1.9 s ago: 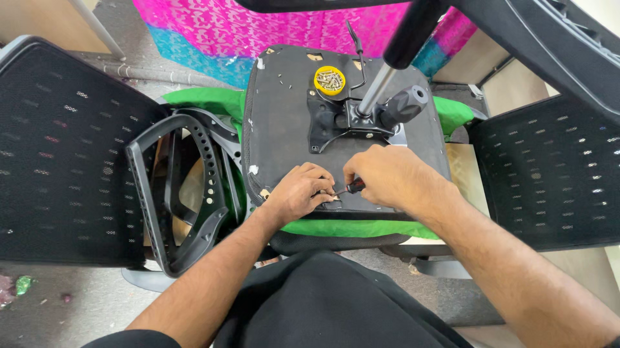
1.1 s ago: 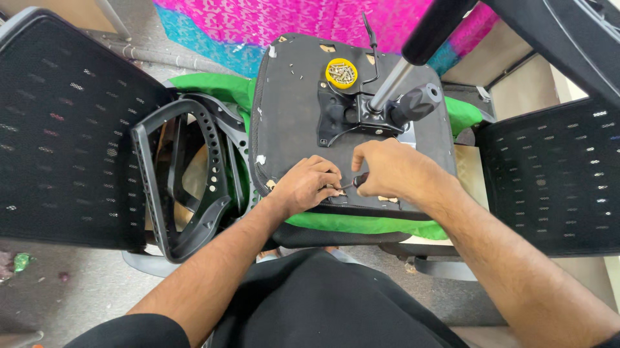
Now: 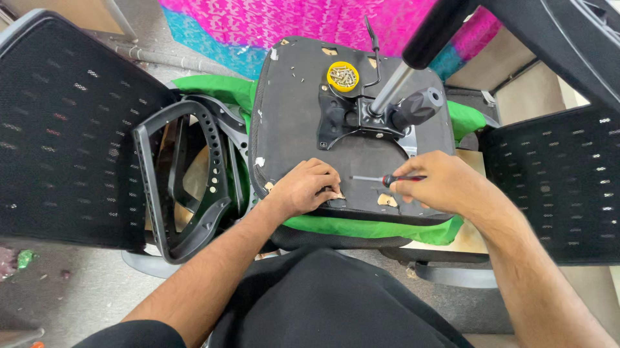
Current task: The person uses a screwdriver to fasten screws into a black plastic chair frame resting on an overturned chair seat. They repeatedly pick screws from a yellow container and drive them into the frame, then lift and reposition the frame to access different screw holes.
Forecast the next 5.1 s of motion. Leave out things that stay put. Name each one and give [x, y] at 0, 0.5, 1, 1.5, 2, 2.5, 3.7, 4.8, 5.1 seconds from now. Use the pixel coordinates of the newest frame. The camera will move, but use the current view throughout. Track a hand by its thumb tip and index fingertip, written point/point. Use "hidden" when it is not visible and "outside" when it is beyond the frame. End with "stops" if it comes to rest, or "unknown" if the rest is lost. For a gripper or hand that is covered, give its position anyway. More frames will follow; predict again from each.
black and red screwdriver: [387, 180] [355, 160] [347, 156] [344, 158] [370, 158] [375, 183] [386, 194] [393, 194] [419, 185]
left hand: [334, 197]/[334, 192] [319, 111]/[319, 110] [324, 80]/[322, 80] [325, 75]/[322, 75] [322, 103]/[330, 90] [361, 178]/[366, 180] [369, 201]/[361, 194] [372, 203]/[369, 196] [384, 202]/[374, 193]
right hand: [395, 187]/[397, 185] [362, 173]/[366, 159] [357, 165]/[360, 156] [359, 170]/[360, 155] [375, 170]/[378, 158] [364, 187]/[369, 181] [388, 203]/[389, 193] [392, 207]/[403, 188] [421, 198]/[432, 181]

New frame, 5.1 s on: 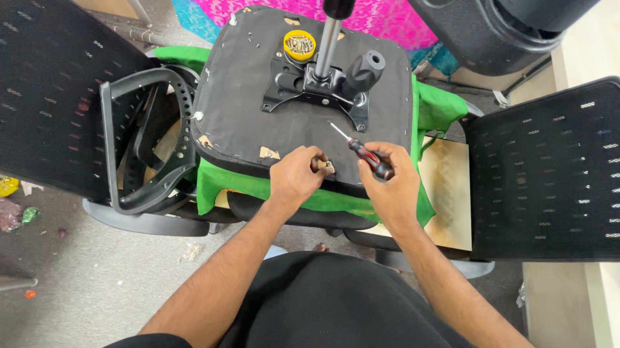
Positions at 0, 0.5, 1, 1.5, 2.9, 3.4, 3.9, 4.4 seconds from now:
black and red screwdriver: [359, 149] [363, 144] [351, 140] [346, 134] [340, 129] [341, 124] [344, 120] [342, 117]
left hand: [331, 169]/[323, 160] [325, 168]/[324, 165] [324, 168]/[325, 164] [328, 168]/[322, 165] [316, 166]/[322, 156] [347, 129]/[335, 101] [345, 129]/[335, 90] [340, 131]/[343, 80]
right hand: [362, 163]/[372, 145] [368, 146]/[389, 113] [342, 145]/[365, 113] [346, 134]/[365, 102] [337, 124]/[347, 101] [342, 124]/[353, 103] [345, 128]/[347, 96] [338, 124]/[348, 94]

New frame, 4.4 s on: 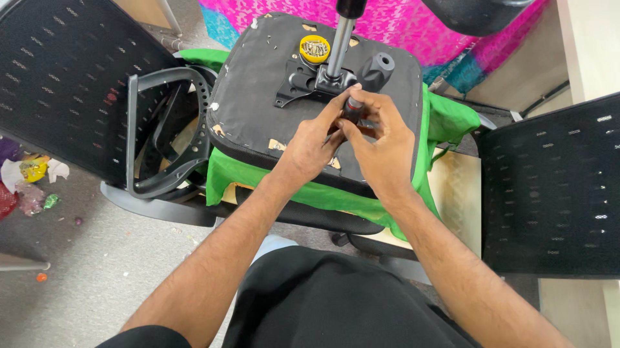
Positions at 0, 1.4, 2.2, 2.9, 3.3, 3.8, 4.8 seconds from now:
black and red screwdriver: [349, 118] [368, 147] [352, 135] [346, 148] [345, 143] stops
left hand: [346, 132]/[352, 83] [330, 167]/[329, 161] [333, 167]/[331, 164] [340, 161]/[339, 156] [341, 160]/[337, 155] [341, 160]/[340, 156] [332, 166]/[335, 152]
right hand: [345, 124]/[356, 96] [374, 147]/[393, 117] [355, 137]/[369, 107] [348, 136]/[373, 157] [355, 143]/[363, 132] [342, 139]/[370, 133] [350, 139]/[343, 135]

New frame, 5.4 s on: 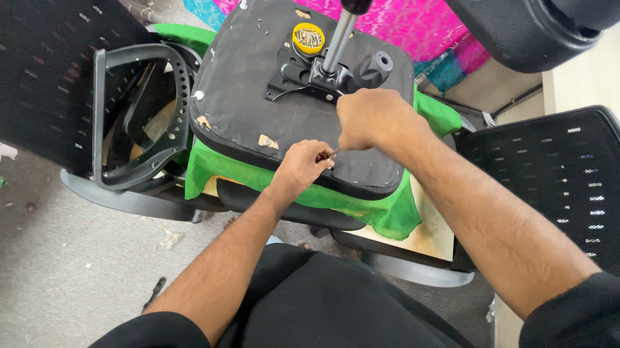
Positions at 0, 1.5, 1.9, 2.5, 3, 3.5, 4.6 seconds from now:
black and red screwdriver: [337, 151] hidden [341, 143] [360, 137] [355, 135] [351, 133] [357, 136]
left hand: [333, 165]/[331, 154] [334, 150]/[332, 145] [352, 148]/[343, 137] [353, 156]/[351, 141] [349, 133]/[358, 126] [359, 147]/[360, 137] [363, 148]/[363, 135]
right hand: [355, 141]/[364, 129] [360, 95]/[334, 129] [347, 114]/[338, 134] [372, 103]/[369, 142] [388, 104]/[357, 136] [375, 78]/[375, 118] [416, 80]/[390, 117]

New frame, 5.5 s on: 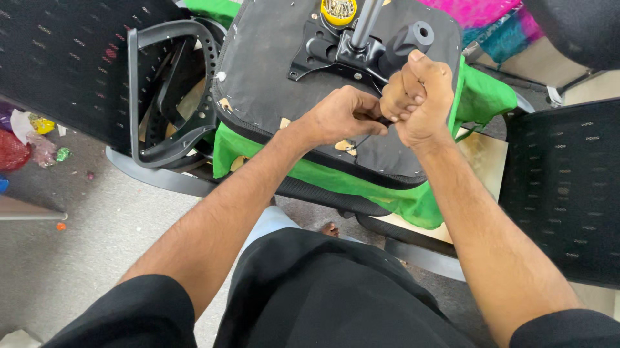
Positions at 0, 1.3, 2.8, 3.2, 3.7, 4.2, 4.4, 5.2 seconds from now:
black and red screwdriver: [383, 122] [404, 154] [336, 135] [328, 120] [331, 122] [333, 126] [335, 133] [316, 112]
yellow container of screws: [338, 9] [338, 9] [338, 9] [339, 13] [339, 18] [317, 9] [299, 47] [279, 93]
small silver screw: [353, 148] [341, 121] [328, 71] [334, 55] [338, 60] [338, 62] [331, 70] [294, 105]
left hand: [383, 135]/[385, 124] [350, 126]/[345, 114] [321, 48]/[329, 37] [332, 36]/[335, 33] [331, 34]/[336, 32] [307, 37]/[312, 31] [287, 78]/[297, 68] [275, 114]/[276, 108]
right hand: [421, 53]/[427, 97] [425, 95]/[410, 106] [332, 74]/[331, 83] [335, 63]/[340, 61] [335, 66]/[341, 67] [335, 71]/[342, 73] [328, 78]/[336, 76] [295, 107]/[299, 99]

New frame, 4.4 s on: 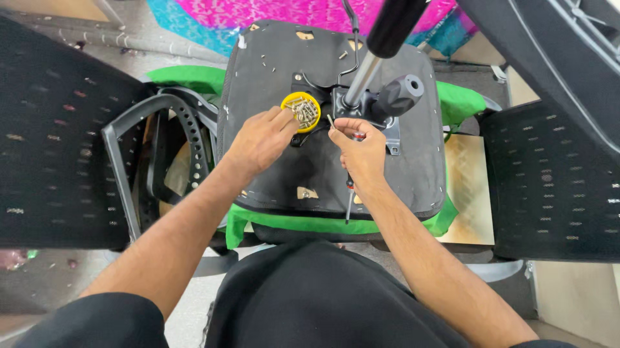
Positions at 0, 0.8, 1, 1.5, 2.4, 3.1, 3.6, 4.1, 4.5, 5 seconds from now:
black and red screwdriver: [351, 180] [327, 165] [325, 164] [328, 163] [391, 184] [390, 192] [388, 192] [397, 190] [444, 180] [419, 184]
yellow container of screws: [300, 112] [295, 163] stops
small silver screw: [330, 121] [305, 163] [302, 162] [306, 159] [356, 163] [368, 189] [367, 190] hidden hidden hidden
left hand: [287, 137]/[295, 125] [290, 178]/[290, 173] [291, 167]/[287, 160] [292, 170]/[288, 168] [339, 178]/[340, 170] [359, 201]/[358, 190] [359, 202]/[358, 191] [363, 200]/[359, 189] [373, 195]/[366, 194] [371, 196]/[365, 194]
right hand: [331, 130]/[335, 125] [307, 165]/[307, 156] [307, 169]/[309, 159] [311, 164]/[311, 157] [361, 168]/[361, 157] [374, 192]/[371, 185] [372, 192]/[370, 186] [377, 191]/[384, 174] [435, 178]/[453, 151] [417, 179]/[438, 157]

